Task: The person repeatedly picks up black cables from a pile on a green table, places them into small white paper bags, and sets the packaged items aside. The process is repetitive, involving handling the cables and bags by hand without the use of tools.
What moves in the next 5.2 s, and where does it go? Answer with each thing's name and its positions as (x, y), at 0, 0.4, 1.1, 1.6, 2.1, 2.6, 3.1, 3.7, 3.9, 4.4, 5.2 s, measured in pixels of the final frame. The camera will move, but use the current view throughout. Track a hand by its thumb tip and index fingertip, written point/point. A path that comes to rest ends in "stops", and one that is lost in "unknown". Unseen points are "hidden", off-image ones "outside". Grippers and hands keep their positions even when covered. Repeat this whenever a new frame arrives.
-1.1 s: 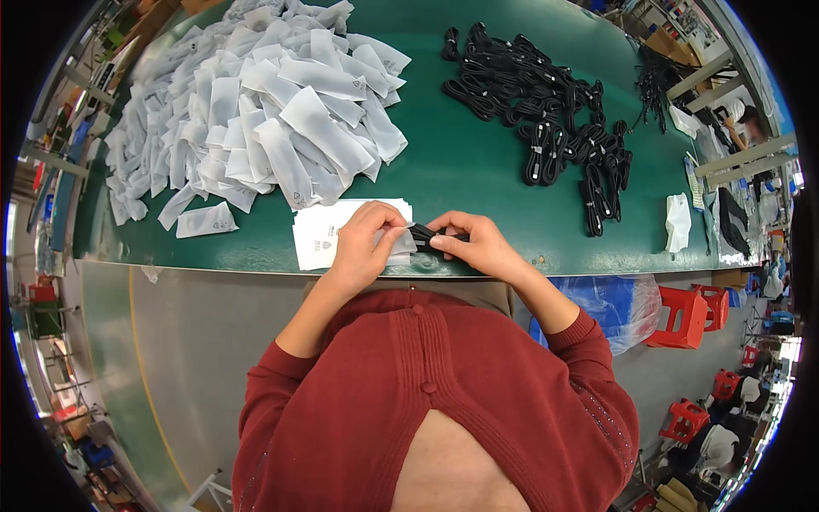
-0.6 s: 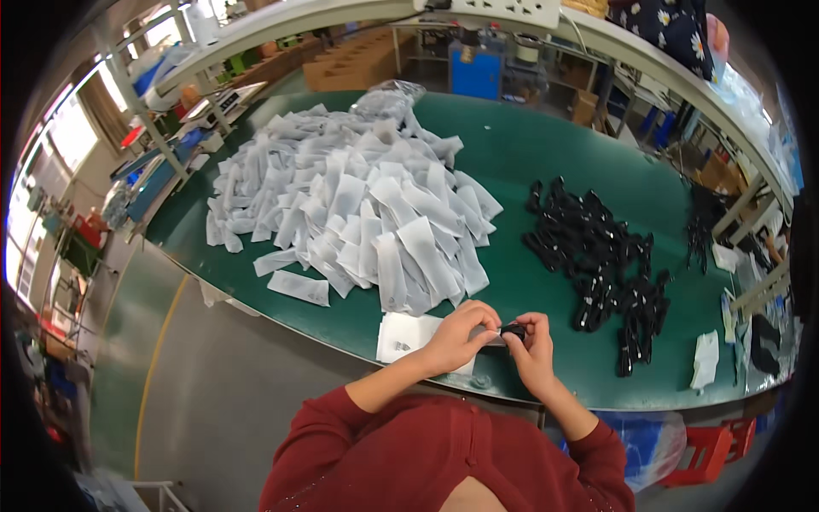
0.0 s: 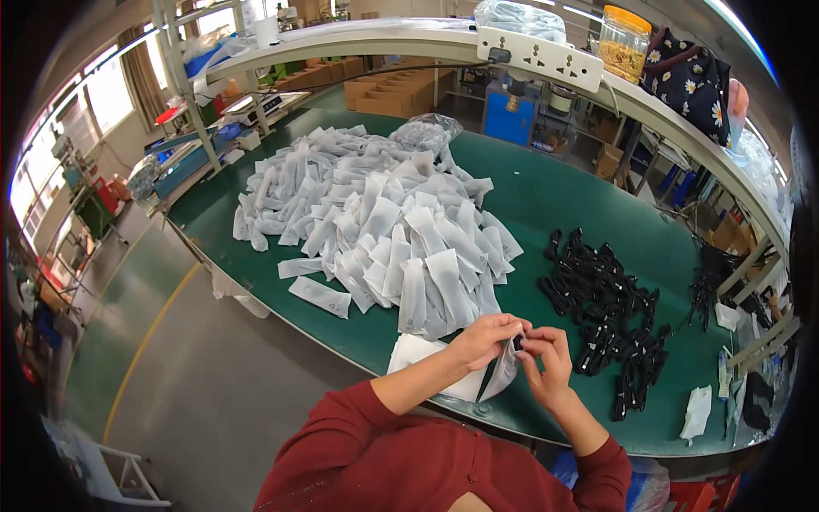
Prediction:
coiled black cable: (509, 357) (496, 284) hidden hidden hidden hidden hidden hidden hidden hidden hidden
small white paper bag: (502, 369) (496, 281) (478, 305) (478, 305) (478, 305) (478, 305) (478, 305) (478, 305) hidden hidden hidden
coiled black cable: (590, 349) (571, 358) (541, 370) (505, 383) (495, 389) (491, 392) (492, 397) (483, 335) hidden hidden hidden
small white paper bag: hidden hidden (433, 366) (432, 369) (433, 369) (432, 369) (455, 382) (477, 333) (459, 285) stops
coiled black cable: (604, 353) (604, 353) (604, 353) (604, 353) (604, 353) (604, 353) (604, 353) (604, 353) (555, 340) (511, 375) (483, 376)
small white paper bag: hidden hidden hidden hidden hidden hidden hidden (457, 364) (457, 364) (440, 368) (480, 375)
left hand: (517, 324)/(528, 328) (476, 248)/(480, 244) (470, 389)/(471, 372) (468, 379)/(467, 373) (467, 376)/(466, 372) (468, 373)/(466, 370) (471, 375)/(470, 372) (473, 311)/(478, 312) (448, 248)/(447, 236) (469, 383)/(467, 377) (477, 372)/(477, 368)
right hand: (519, 354)/(527, 340) (570, 319)/(570, 316) (543, 372)/(544, 358) (503, 389)/(511, 369) (493, 395)/(497, 376) (491, 397)/(496, 380) (491, 399)/(493, 385) (523, 364)/(534, 344) (549, 352)/(565, 335) (519, 393)/(523, 376) (489, 402)/(487, 381)

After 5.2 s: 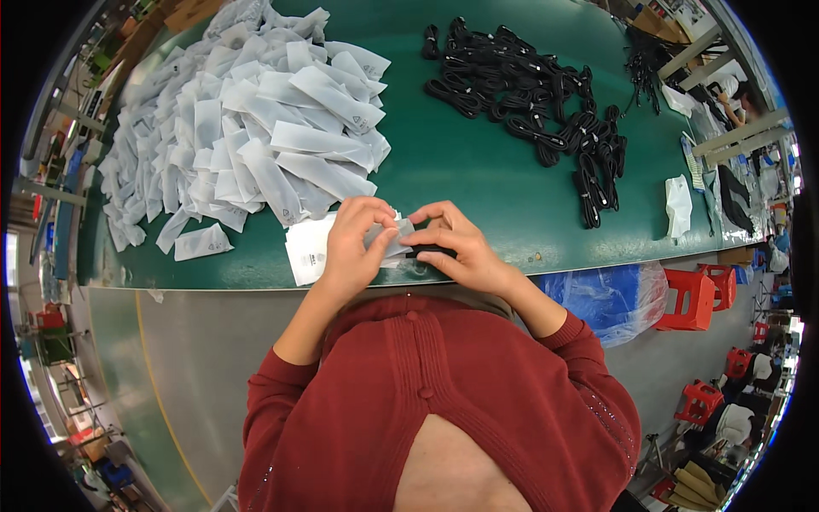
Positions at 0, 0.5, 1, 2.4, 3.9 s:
small white paper bag: (388, 239) (316, 101) hidden hidden hidden
coiled black cable: (452, 99) (452, 97) (458, 104) (432, 187) (415, 237)
small white paper bag: hidden (346, 243) (346, 243) (348, 240) (377, 244)
pile of filled white bags: (243, 125) (243, 125) (228, 110) (244, 128) (244, 128)
left hand: (391, 230)/(387, 227) (338, 130)/(321, 82) (351, 134)/(353, 114) (397, 240)/(392, 229) (385, 233)/(380, 228)
right hand: (424, 259)/(406, 237) (457, 107)/(465, 79) (466, 117)/(470, 93) (451, 194)/(445, 177) (416, 238)/(410, 223)

